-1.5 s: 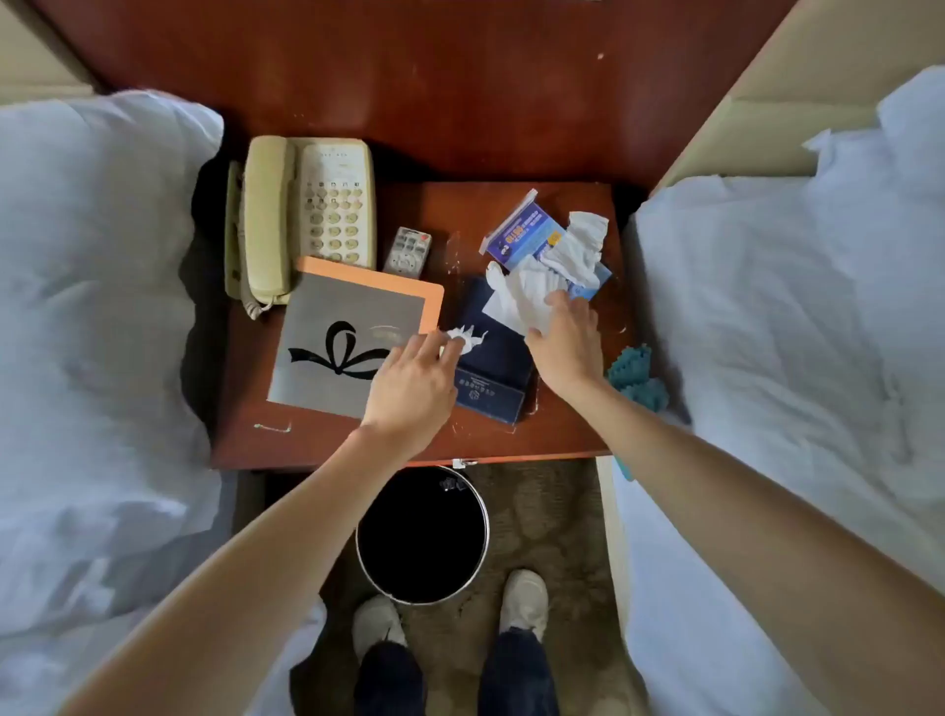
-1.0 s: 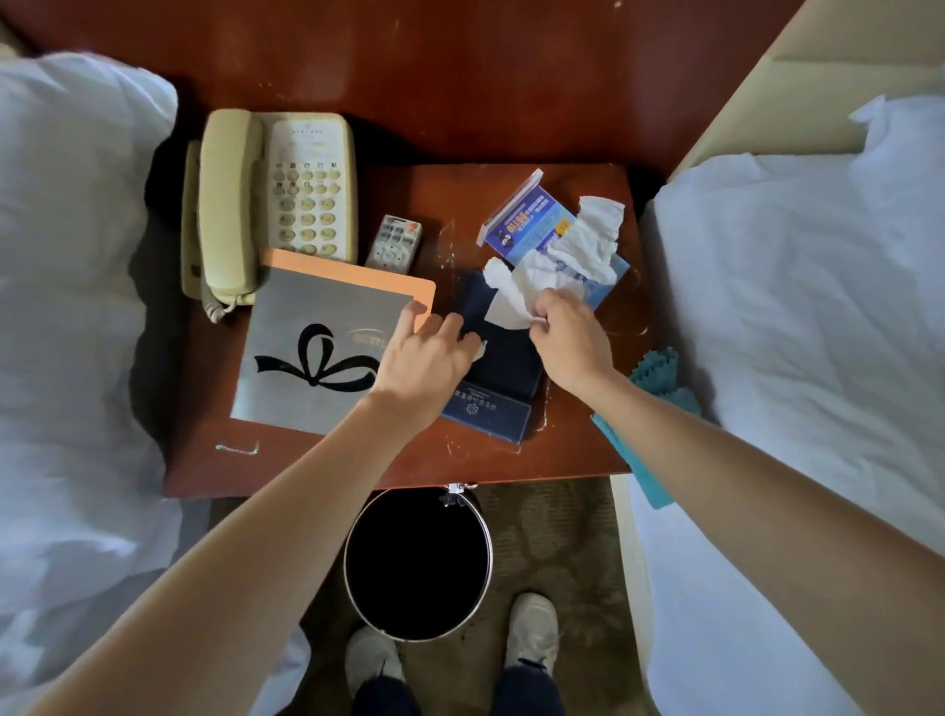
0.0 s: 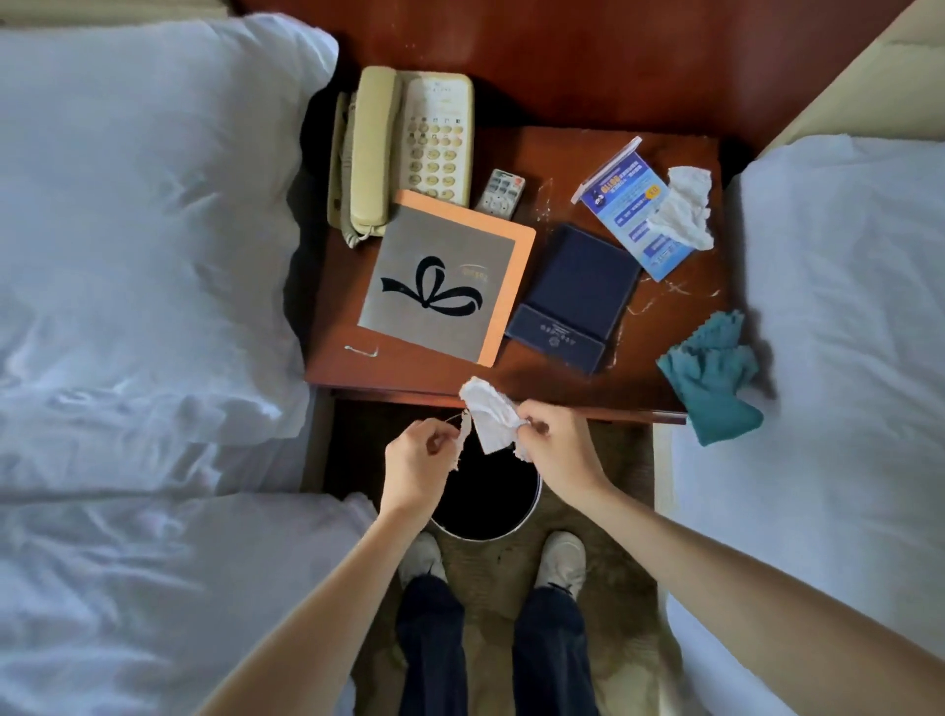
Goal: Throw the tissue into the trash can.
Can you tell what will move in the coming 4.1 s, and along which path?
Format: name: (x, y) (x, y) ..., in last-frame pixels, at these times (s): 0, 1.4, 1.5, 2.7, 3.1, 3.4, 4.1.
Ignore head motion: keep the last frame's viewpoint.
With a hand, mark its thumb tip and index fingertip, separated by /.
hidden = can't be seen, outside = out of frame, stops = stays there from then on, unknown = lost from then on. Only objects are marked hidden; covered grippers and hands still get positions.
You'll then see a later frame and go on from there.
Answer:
crumpled white tissue: (493, 415) (497, 449) stops
crumpled white tissue: (682, 207) (682, 207) (682, 207) (682, 207) (680, 202) (678, 228) (527, 362)
left hand: (448, 441)/(459, 436) (447, 476)/(461, 469) (449, 467)/(463, 459) (552, 255)/(562, 248) (516, 258)/(530, 236) (509, 272)/(528, 243) (522, 377)/(534, 354)
right hand: (528, 431)/(516, 441) (517, 471)/(505, 471) (520, 461)/(509, 463) (674, 268)/(688, 248) (670, 239)/(679, 209) (671, 246)/(677, 231) (547, 371)/(547, 367)

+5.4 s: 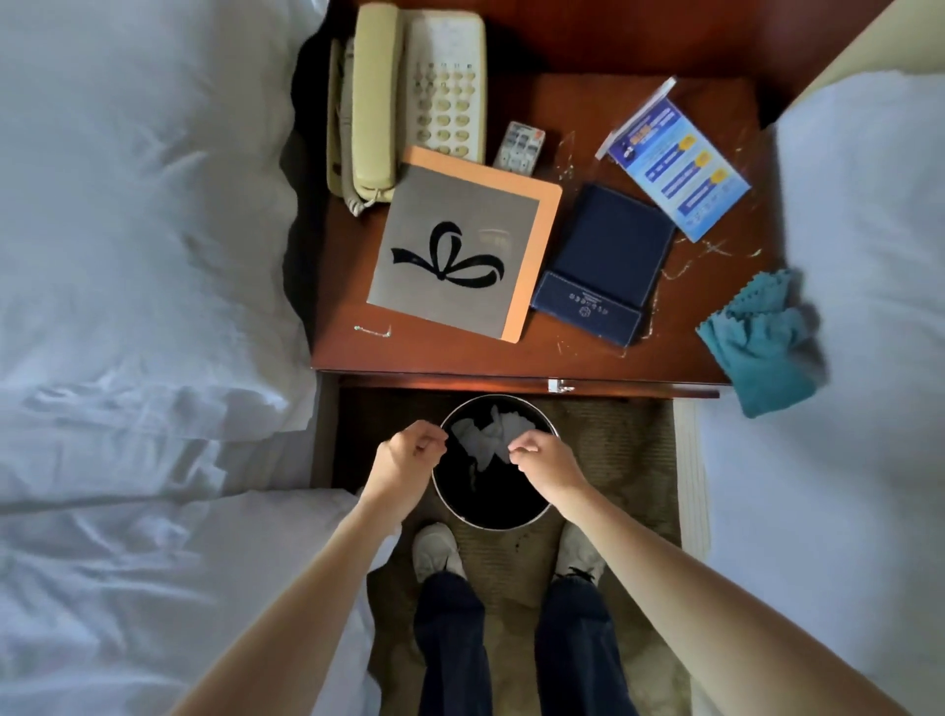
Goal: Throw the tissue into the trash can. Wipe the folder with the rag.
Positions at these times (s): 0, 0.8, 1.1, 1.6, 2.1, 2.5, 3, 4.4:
gray and orange folder with bow print: (464, 245) (464, 245) (464, 245) (469, 239) (463, 239) (460, 235) (497, 256) hidden
teal rag: (759, 344) (759, 344) (763, 320) (744, 329) (743, 338) (772, 338) (845, 245) (870, 153)
left hand: (430, 441)/(446, 438) (448, 325)/(454, 319) (434, 298)/(404, 265) (447, 298)/(389, 237) (421, 297)/(368, 237) (384, 266)/(372, 251) (367, 315)/(360, 287) unknown
right hand: (515, 453)/(506, 452) (700, 368)/(688, 360) (745, 328)/(766, 293) (746, 344)/(760, 323) (763, 333)/(779, 318) (862, 335)/(851, 331) outside outside/(938, 34)

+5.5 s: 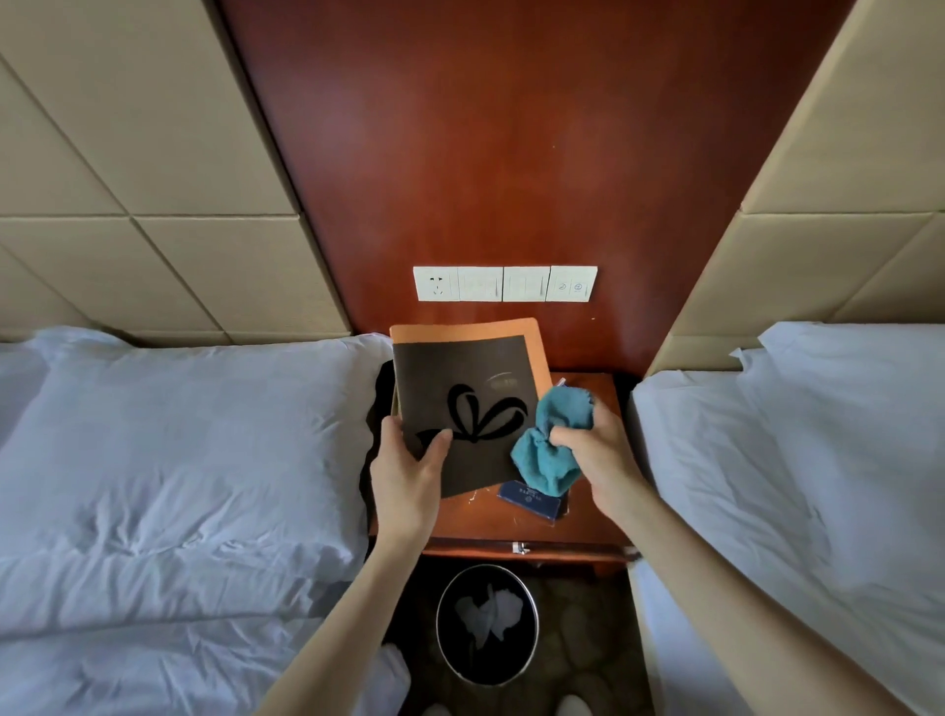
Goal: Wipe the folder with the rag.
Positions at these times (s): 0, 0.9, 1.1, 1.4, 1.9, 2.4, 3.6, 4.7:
gray and orange folder with bow print: (470, 406) (442, 418) (447, 417) (453, 419) (473, 427) (499, 423) (446, 410) (470, 455)
teal rag: (551, 440) (538, 444) (541, 447) (541, 453) (560, 386) (451, 420) (523, 420) (492, 382)
left hand: (440, 427)/(424, 422) (405, 444)/(432, 412) (408, 442)/(431, 424) (415, 427)/(430, 416) (414, 397)/(429, 396) (418, 397)/(458, 399) (386, 383)/(419, 377) (442, 447)/(459, 425)
right hand: (549, 433)/(553, 398) (535, 434)/(536, 407) (538, 437)/(535, 412) (540, 442)/(537, 420) (566, 370)/(577, 344) (472, 458)/(455, 434) (522, 400)/(516, 376) (495, 381)/(479, 352)

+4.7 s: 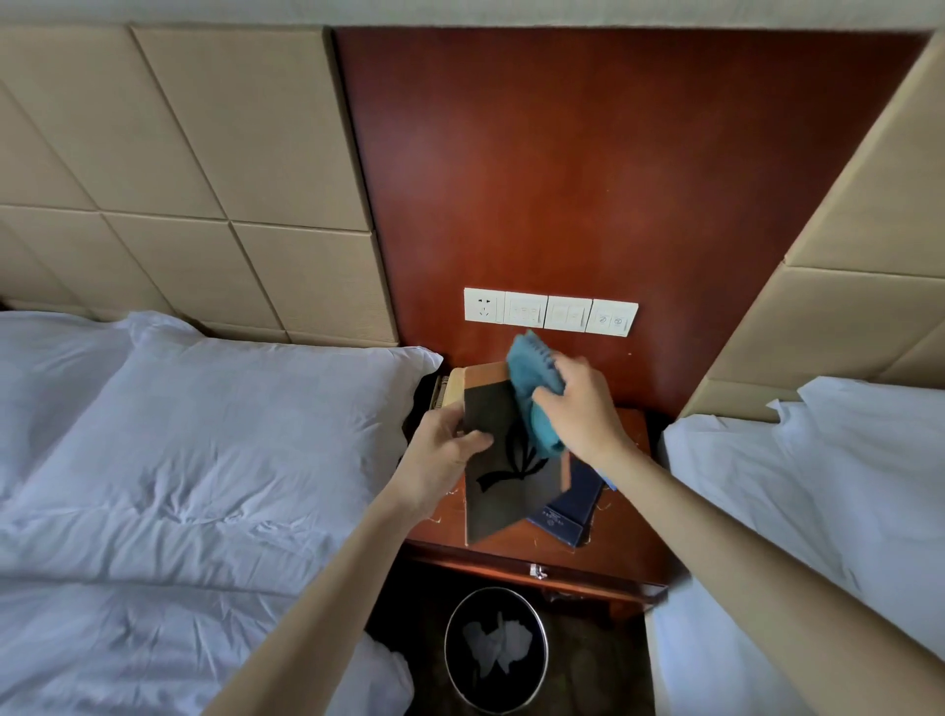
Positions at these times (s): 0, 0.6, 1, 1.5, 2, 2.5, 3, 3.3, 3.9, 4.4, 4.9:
gray and orange folder with bow print: (511, 450) (495, 381) (509, 377) (505, 394) (524, 428) (524, 441) (529, 421) (549, 415) (503, 398) (479, 393) (456, 383)
teal rag: (536, 388) (575, 420) (583, 422) (590, 430) (597, 376) (508, 377) (553, 372) (484, 369) (485, 398) (509, 413) (490, 410)
left hand: (487, 439)/(504, 422) (473, 437)/(518, 411) (402, 427)/(385, 367) (440, 405)/(440, 376) (468, 411)/(479, 388) (486, 391)/(500, 371) (505, 366)/(523, 353) (479, 353)/(504, 364) (443, 372)/(469, 375) (423, 365)/(457, 368) (376, 381)/(416, 366)
right hand: (539, 388)/(527, 361) (546, 374)/(539, 374) (554, 379)/(556, 369) (563, 388)/(562, 381) (589, 362)/(594, 351) (513, 406)/(500, 359) (544, 371)/(534, 360) (491, 406)/(475, 357) (509, 437)/(482, 394) (510, 433)/(494, 409) (520, 443)/(488, 402)

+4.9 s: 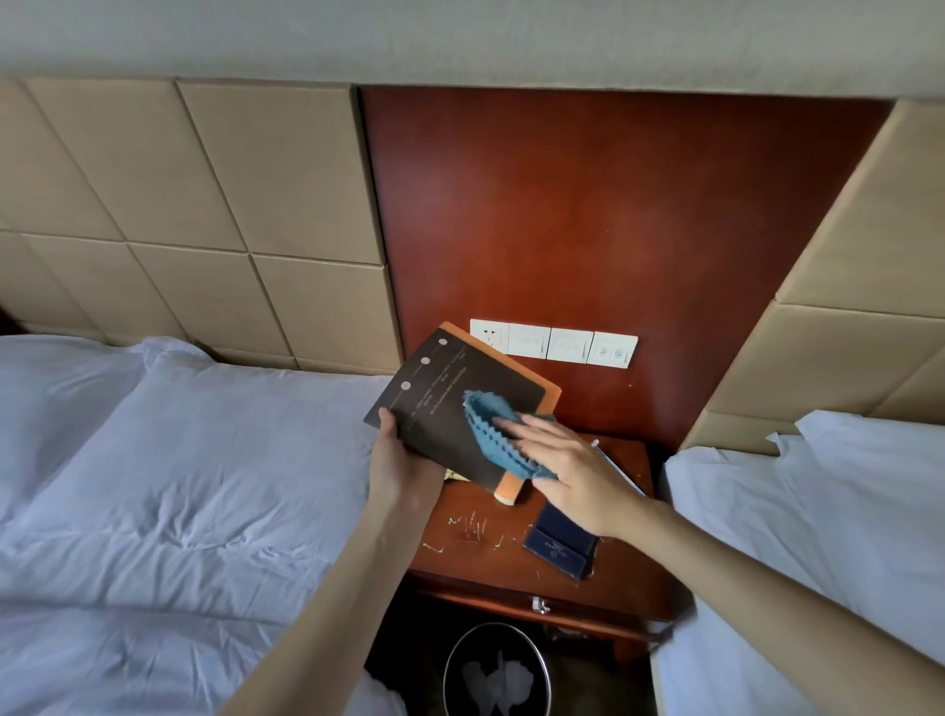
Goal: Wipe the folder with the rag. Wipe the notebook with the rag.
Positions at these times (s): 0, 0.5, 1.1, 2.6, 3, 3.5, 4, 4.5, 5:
gray and orange folder with bow print: (464, 409) (482, 437) (413, 487) (239, 639) (218, 643) stops
teal rag: (499, 434) (568, 440) (459, 530) (417, 589) (428, 600) (595, 615) (641, 595) (622, 592) (598, 588)
left hand: (390, 405)/(428, 391) (405, 422)/(443, 407) (341, 494)/(369, 477) (172, 687)/(184, 684) (258, 631)/(271, 627) (450, 571)/(461, 571) (536, 559)/(528, 557) (545, 548)/(522, 536) (559, 557)/(524, 535)
right hand: (528, 466)/(497, 426) (576, 450)/(560, 417) (494, 556)/(451, 536) (418, 580)/(411, 569) (431, 592)/(424, 582) (597, 606)/(600, 596) (648, 591)/(641, 576) (623, 580)/(621, 569) (600, 576)/(600, 566)

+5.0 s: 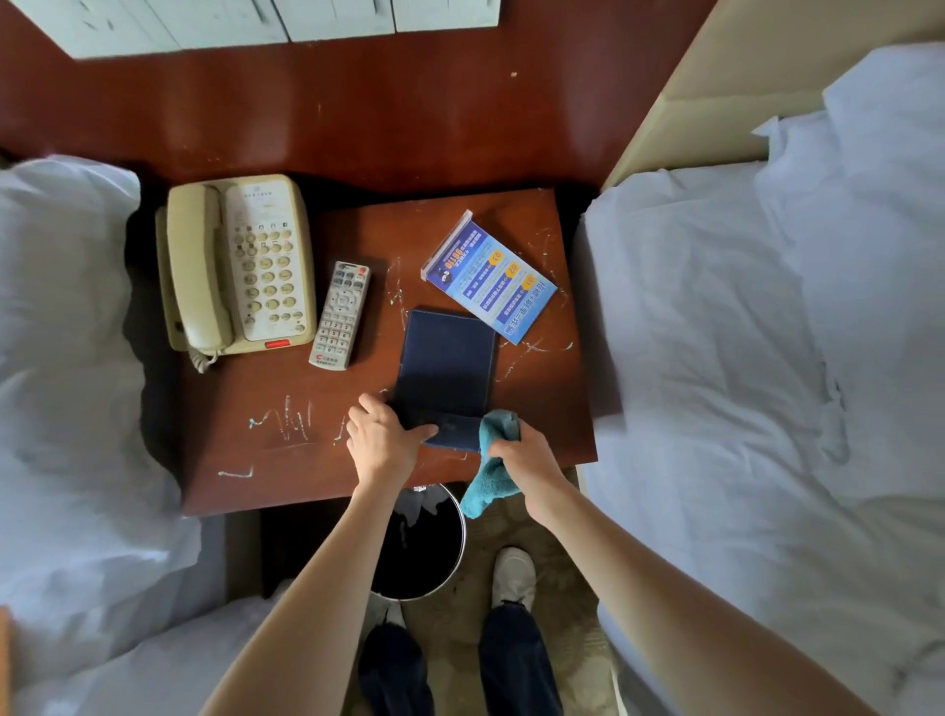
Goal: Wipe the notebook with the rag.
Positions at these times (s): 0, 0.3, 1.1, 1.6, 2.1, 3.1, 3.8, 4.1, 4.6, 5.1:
teal rag: (492, 462) (495, 464) (433, 466) outside outside hidden hidden hidden hidden hidden
dark blue notebook: (444, 378) (443, 378) (298, 504) outside outside hidden hidden hidden hidden hidden
left hand: (433, 426)/(374, 410) (418, 412)/(386, 405) (242, 548)/(229, 567) outside unknown
right hand: (492, 450)/(494, 422) (497, 458)/(489, 429) (434, 443)/(435, 378) outside/(80, 687) outside unknown

